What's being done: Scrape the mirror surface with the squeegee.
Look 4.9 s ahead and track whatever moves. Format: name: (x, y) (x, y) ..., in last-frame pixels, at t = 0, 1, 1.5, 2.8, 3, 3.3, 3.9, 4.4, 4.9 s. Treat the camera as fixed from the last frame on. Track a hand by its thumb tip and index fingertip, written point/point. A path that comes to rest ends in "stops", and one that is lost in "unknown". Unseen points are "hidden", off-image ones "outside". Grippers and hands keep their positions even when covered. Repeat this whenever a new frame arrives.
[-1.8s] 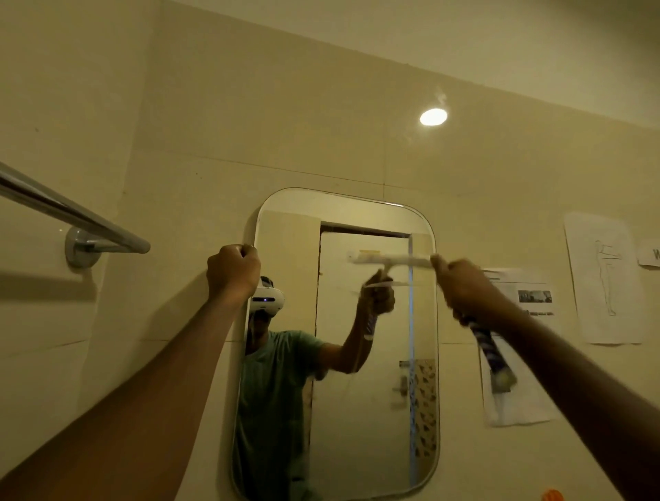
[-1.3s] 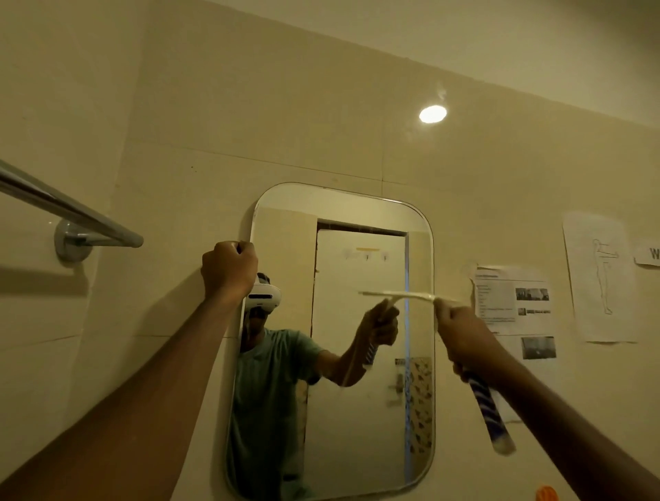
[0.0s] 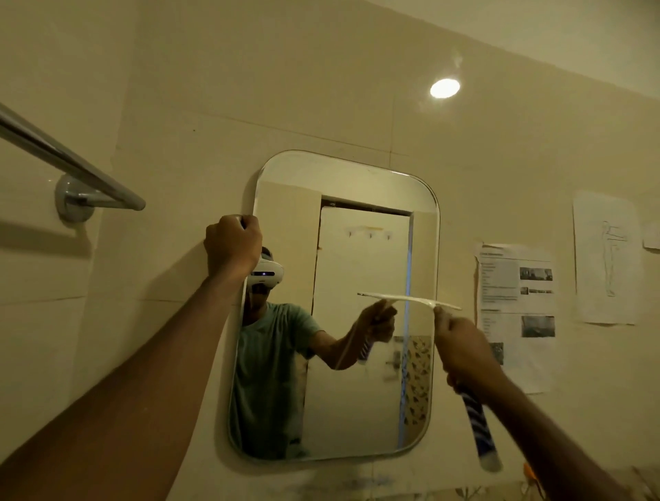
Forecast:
white squeegee with blue striped handle: (445, 331) (441, 279) (438, 283) (430, 354) (409, 442) (431, 403) (445, 408) (424, 457) (398, 211)
left hand: (244, 212)/(252, 234) (241, 238)/(247, 262) (238, 257)/(243, 274) (230, 308)/(237, 324) (229, 315)/(236, 333) (228, 316)/(235, 332) (229, 317)/(235, 331) (231, 310)/(236, 340) (226, 275)/(233, 316)
right hand: (436, 307)/(432, 345) (433, 255)/(426, 286) (430, 259)/(424, 293) (422, 335)/(416, 372) (405, 427)/(397, 473) (423, 386)/(413, 423) (440, 390)/(431, 431) (420, 439)/(403, 484) (395, 183)/(384, 213)

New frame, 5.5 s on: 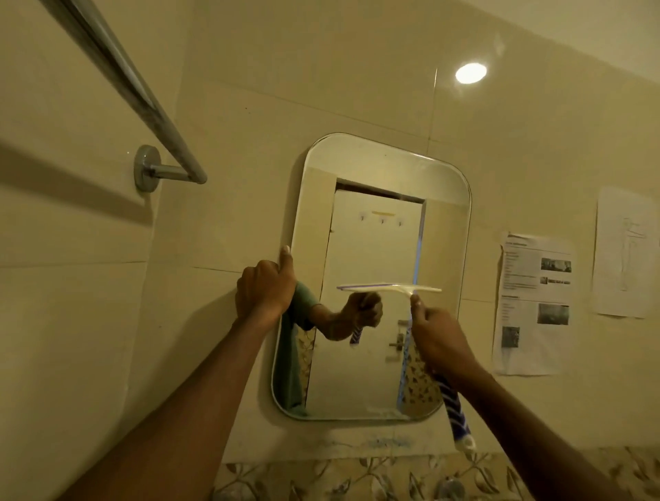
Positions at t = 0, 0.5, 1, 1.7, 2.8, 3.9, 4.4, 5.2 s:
white squeegee with blue striped handle: (420, 315) (450, 180) (433, 277) (413, 333) (398, 394) (398, 421) (405, 421) (413, 387)
left hand: (283, 247)/(284, 281) (289, 215)/(295, 251) (288, 223)/(295, 250) (284, 238)/(292, 262) (282, 274)/(286, 297) (280, 288)/(283, 310) (281, 287)/(283, 308) (278, 282)/(285, 309)
right hand: (413, 294)/(413, 335) (445, 154)/(437, 181) (419, 251)/(421, 285) (410, 307)/(403, 350) (396, 377)/(388, 422) (397, 408)/(388, 451) (404, 407)/(394, 449) (411, 371)/(400, 414)

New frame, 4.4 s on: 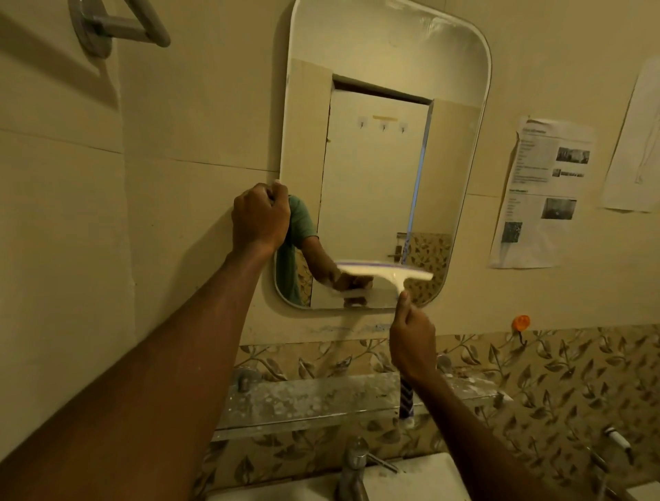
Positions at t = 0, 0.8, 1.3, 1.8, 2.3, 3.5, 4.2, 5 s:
white squeegee with blue striped handle: (402, 305) (412, 274) (399, 34) (356, 120) (364, 105) (351, 245) (344, 289) (341, 301)
left hand: (275, 179)/(279, 203) (270, 173)/(281, 204) (261, 165)/(278, 202) (256, 163)/(268, 191) (253, 167)/(274, 195) (242, 173)/(279, 199) (247, 178)/(280, 199) (255, 177)/(278, 201)
right hand: (402, 293)/(391, 328) (411, 259)/(398, 298) outside/(387, 29) (349, 86)/(338, 128) (355, 69)/(344, 106) (345, 225)/(337, 264) (342, 273)/(331, 309) (340, 280)/(332, 317)

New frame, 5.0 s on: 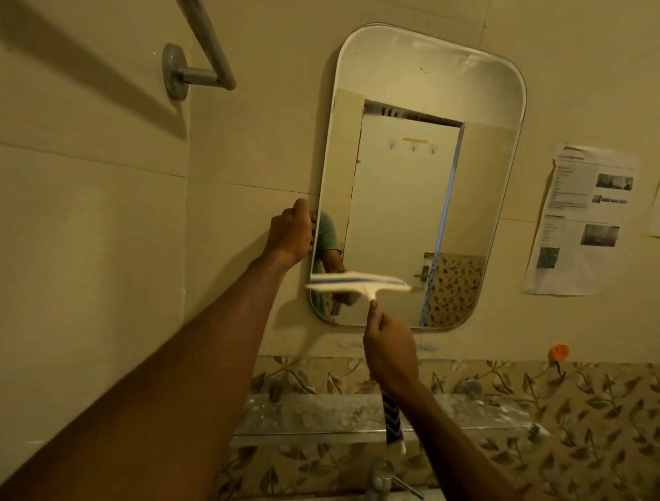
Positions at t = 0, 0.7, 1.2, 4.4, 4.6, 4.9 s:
white squeegee with blue striped handle: (374, 318) (432, 213) (417, 271) (370, 316) (395, 332) (366, 322)
left hand: (299, 200)/(317, 221) (310, 183)/(319, 217) (310, 183)/(313, 209) unknown
right hand: (374, 298)/(365, 333) (435, 191)/(418, 231) (414, 255)/(406, 292) (361, 315)/(376, 327) (388, 329)/(407, 344) (360, 309)/(371, 325)

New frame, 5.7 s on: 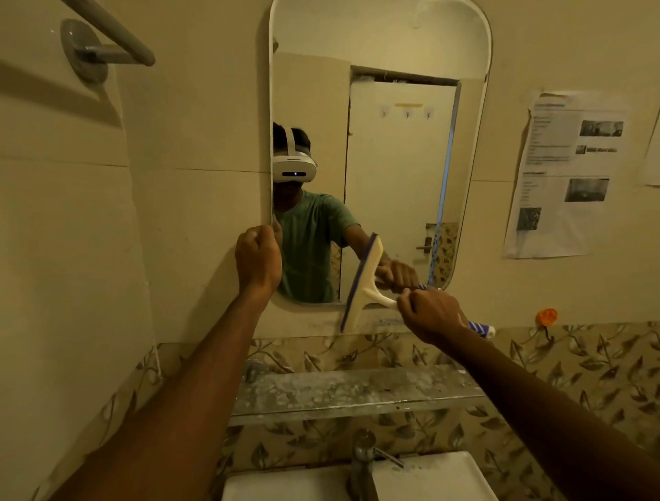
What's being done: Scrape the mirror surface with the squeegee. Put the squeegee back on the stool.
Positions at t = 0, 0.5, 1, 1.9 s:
white squeegee with blue striped handle: (398, 304) (465, 330) (523, 380) outside
left hand: (265, 225)/(277, 236) (284, 235)/(274, 233) (402, 327)/(388, 298) outside
right hand: (403, 289)/(413, 315) (468, 324)/(476, 342) (530, 368)/(525, 413) outside

